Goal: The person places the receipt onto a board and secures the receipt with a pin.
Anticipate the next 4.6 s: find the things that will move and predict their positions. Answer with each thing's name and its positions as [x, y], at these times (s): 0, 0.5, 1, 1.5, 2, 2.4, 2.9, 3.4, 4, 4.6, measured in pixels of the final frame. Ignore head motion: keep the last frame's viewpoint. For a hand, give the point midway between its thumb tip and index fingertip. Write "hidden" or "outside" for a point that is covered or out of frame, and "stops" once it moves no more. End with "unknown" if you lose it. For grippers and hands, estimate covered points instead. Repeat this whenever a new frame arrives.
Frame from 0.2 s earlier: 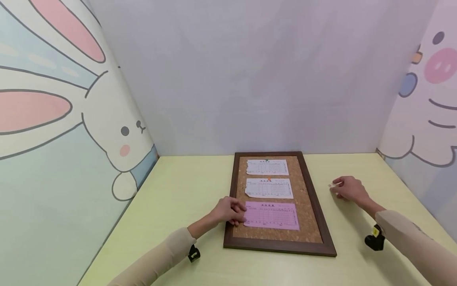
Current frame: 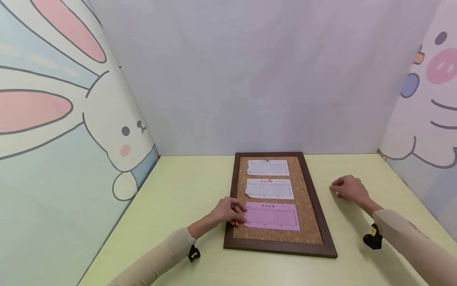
small push pin: [331, 188] [329, 184] [328, 183] [310, 187] [289, 204] [277, 221] [276, 220] [279, 219] [278, 213] [271, 201]
right hand: [336, 189] [335, 189] [335, 186] [315, 192] [291, 209] [278, 223] [278, 223] [281, 224] [279, 216] [273, 205]

